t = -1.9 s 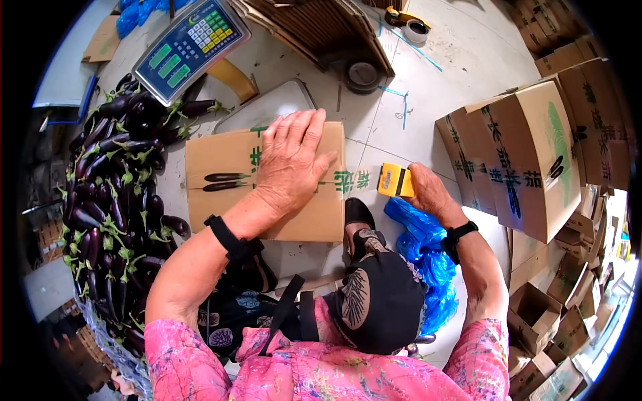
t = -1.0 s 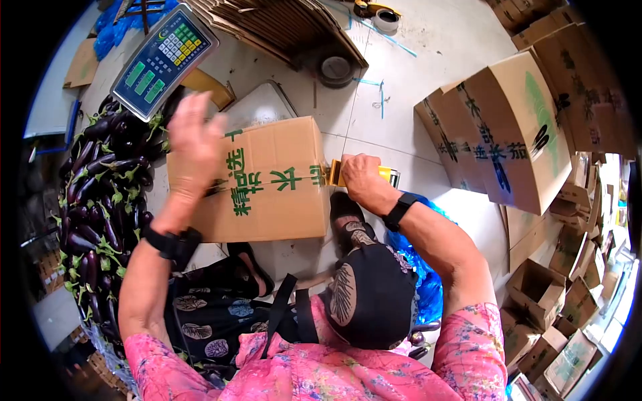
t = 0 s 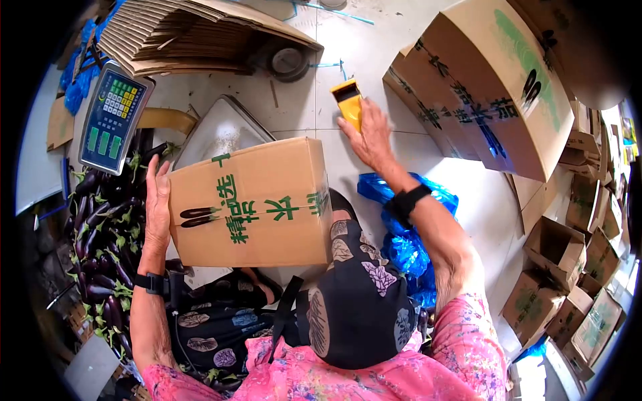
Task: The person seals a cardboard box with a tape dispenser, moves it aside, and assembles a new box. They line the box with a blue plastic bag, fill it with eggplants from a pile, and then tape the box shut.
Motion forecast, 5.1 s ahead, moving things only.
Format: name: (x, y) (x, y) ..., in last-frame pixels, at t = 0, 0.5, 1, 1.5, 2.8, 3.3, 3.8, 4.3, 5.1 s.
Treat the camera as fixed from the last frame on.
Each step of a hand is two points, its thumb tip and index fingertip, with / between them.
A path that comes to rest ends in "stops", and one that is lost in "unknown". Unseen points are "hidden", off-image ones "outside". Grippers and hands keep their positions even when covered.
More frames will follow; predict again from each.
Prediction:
sealed cardboard box with green print: (251, 204) (246, 206) (251, 210) (252, 204) (561, 63) (567, 67) (561, 64) stops
yellow tape dispenser: (349, 104) (328, 97) stops
cardboard box marked 5+: hidden hidden hidden hidden hidden hidden hidden (185, 15) outside
left hand: (161, 176)/(160, 159) (148, 183)/(179, 172) (268, 187)/(240, 141) (186, 186)/(169, 154) unknown
right hand: (340, 121)/(364, 98) (325, 141)/(303, 151) (317, 144)/(304, 156) (324, 153)/(301, 162) (605, 146)/(588, 122) (598, 168)/(587, 141) (480, 182)/(470, 187) (247, 33)/(265, 22) outside

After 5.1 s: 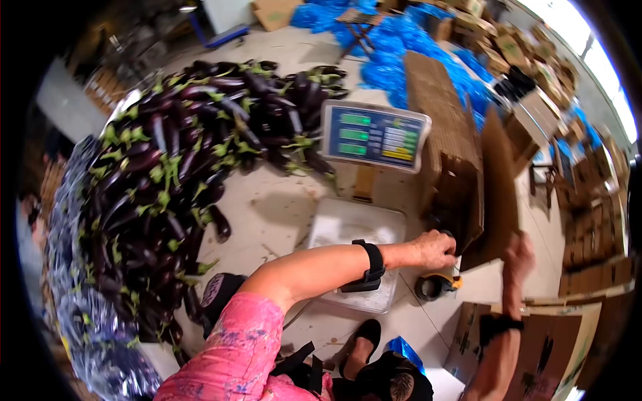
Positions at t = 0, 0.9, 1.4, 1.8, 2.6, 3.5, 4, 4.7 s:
cardboard box marked 5+: (497, 195) (318, 324) (297, 317) (309, 311) (329, 269) (314, 272) (322, 263) (305, 271)
left hand: (453, 261)/(448, 252) (268, 185)/(294, 165) (322, 181)/(324, 142) (314, 192)/(324, 147) (257, 187)/(264, 167) (235, 222)/(272, 231) (279, 210)/(276, 183) (256, 194)/(264, 186)
right hand: (516, 235)/(517, 232) outside outside (299, 346)/(331, 310) (443, 281)/(434, 285) (319, 277)/(298, 246) (353, 240)/(346, 212) (308, 311)/(339, 264)

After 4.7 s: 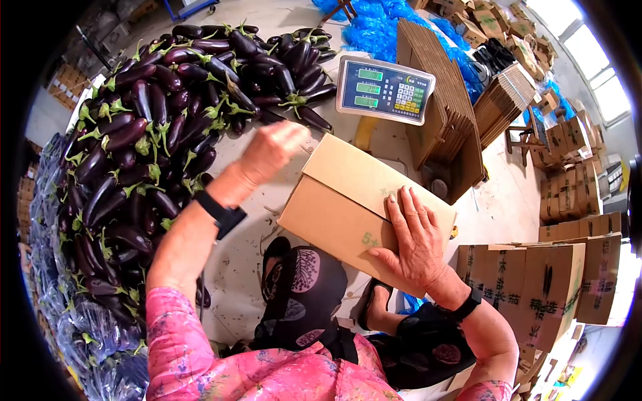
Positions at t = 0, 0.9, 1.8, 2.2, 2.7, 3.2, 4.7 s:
yellow tape dispenser: (452, 233) hidden (428, 245) (429, 258) (495, 230) (426, 235) (390, 197)
cardboard box marked 5+: (363, 211) (362, 219) (350, 235) (351, 234) (362, 227) (358, 218) (345, 218)
left hand: (295, 141)/(304, 131) (342, 148)/(344, 145) (342, 150)/(338, 147) (344, 150)/(339, 148) (343, 152)/(345, 146) (337, 153)/(340, 145) (340, 170)/(347, 183)
right hand: (373, 250)/(395, 199) (433, 210)/(432, 189) (419, 265)/(421, 257) (419, 265)/(425, 267) (516, 244)/(503, 243) (464, 215)/(434, 229) (377, 228)/(394, 182)

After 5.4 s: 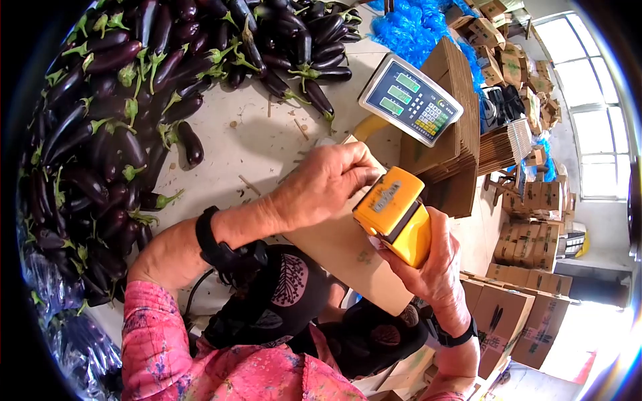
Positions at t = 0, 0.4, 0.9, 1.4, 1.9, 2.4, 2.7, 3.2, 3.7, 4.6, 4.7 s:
yellow tape dispenser: (395, 217) (392, 227) (383, 222) (388, 223) (391, 227) (395, 225) (392, 227) (384, 219) (431, 268) (400, 280) (400, 285)
cardboard box marked 5+: (346, 241) (346, 241) (346, 241) (346, 241) (346, 241) (326, 205) (325, 211) (338, 215) (361, 229) (375, 240) (372, 241)
left hand: (378, 173)/(370, 182) (260, 118)/(255, 127) (295, 149)/(290, 154) (264, 123)/(265, 135) (272, 130)/(271, 139) (307, 167)/(305, 166) (300, 149)/(301, 141) (349, 136)/(347, 131) (361, 158)/(364, 130) (376, 161)/(379, 137) (374, 160)/(377, 137)
right hand: (383, 250)/(417, 212) (387, 258)/(418, 224) (378, 249)/(408, 216) (381, 248)/(407, 210) (385, 252)/(409, 214) (384, 248)/(410, 211) (385, 248)/(408, 215) (383, 248)/(409, 218) (432, 294)/(455, 274) (394, 290)/(408, 279) (396, 294)/(410, 284)

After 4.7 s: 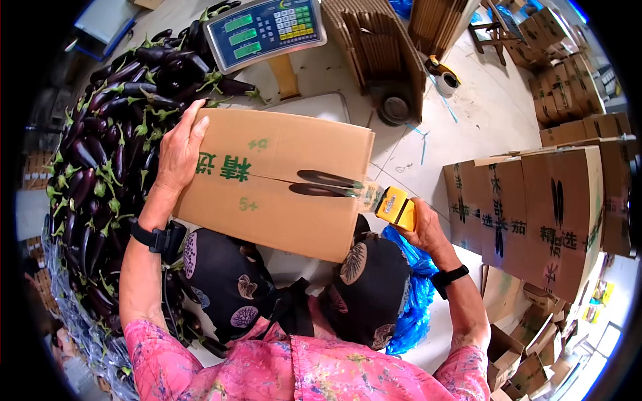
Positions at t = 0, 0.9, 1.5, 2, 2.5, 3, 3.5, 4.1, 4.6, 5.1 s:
yellow tape dispenser: (395, 209) (403, 185) (427, 201) stops
cardboard box marked 5+: (274, 182) (276, 176) (262, 173) (255, 196) (252, 208) (286, 189) (304, 190) (281, 195) (287, 200) (279, 192)
left hand: (203, 119)/(202, 98) (199, 116)/(200, 97) (181, 114)/(182, 100) (158, 140)/(171, 133) (165, 190)/(180, 157) (245, 160)/(246, 133) (240, 158)/(244, 158) (211, 160)/(234, 159) (257, 184)/(268, 189) (193, 191)/(199, 184)
right hand: (395, 222)/(409, 203) (399, 191)/(413, 173) (356, 140)/(350, 139) (402, 94)/(384, 80) (252, 299)/(246, 285) (336, 144)/(341, 153) (374, 151)/(354, 161) (368, 131)/(383, 124) (331, 157)/(339, 116) (418, 151)/(426, 138)

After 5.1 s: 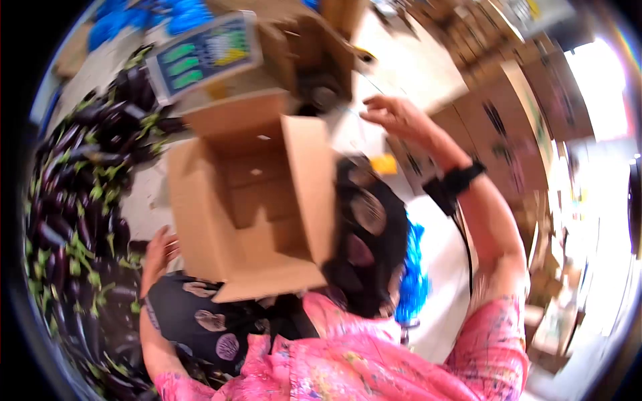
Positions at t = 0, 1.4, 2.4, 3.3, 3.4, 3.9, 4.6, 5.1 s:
cardboard box marked 5+: (253, 195) (270, 187) (258, 180) stops
blue plastic bag: hidden (407, 290) (496, 275) (207, 219) (210, 244) (242, 245) (223, 234) (262, 201)
left hand: (166, 234)/(168, 226) (298, 304)/(301, 271) (448, 283)/(479, 222) (158, 256)/(174, 231) (167, 248)/(185, 234) (157, 213)/(167, 205) (144, 207)/(156, 195) (219, 235)/(201, 183)
right hand: (362, 116)/(364, 106) (417, 301)/(415, 299) (502, 263)/(495, 246) (307, 112)/(309, 112) (285, 168)/(287, 156) (299, 192)/(278, 199) (272, 278)/(214, 237) (229, 211)/(215, 191)

